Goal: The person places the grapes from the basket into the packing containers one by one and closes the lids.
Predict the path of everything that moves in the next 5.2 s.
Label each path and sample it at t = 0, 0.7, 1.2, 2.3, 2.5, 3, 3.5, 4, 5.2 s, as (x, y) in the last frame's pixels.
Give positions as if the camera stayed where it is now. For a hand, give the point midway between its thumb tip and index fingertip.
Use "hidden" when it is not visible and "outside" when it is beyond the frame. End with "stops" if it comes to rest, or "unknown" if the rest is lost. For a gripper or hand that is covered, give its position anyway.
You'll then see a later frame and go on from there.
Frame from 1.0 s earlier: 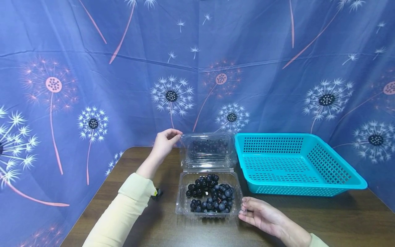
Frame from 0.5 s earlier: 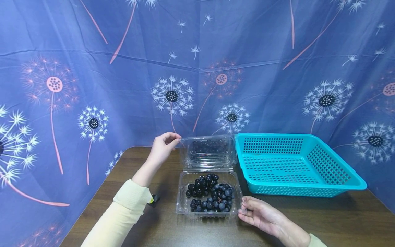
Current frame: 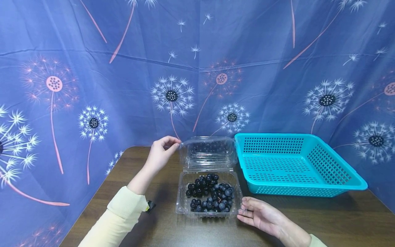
left hand: (182, 144) (181, 153) (181, 160) (181, 173) (181, 176) (182, 183) (182, 190) (181, 196) (181, 207)

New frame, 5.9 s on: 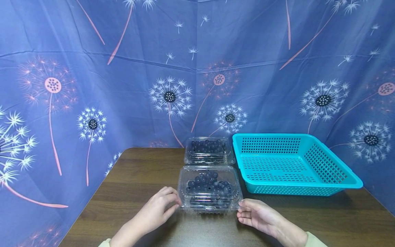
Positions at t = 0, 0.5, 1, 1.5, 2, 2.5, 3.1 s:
left hand: (183, 208) (179, 197) (181, 199) (183, 202) stops

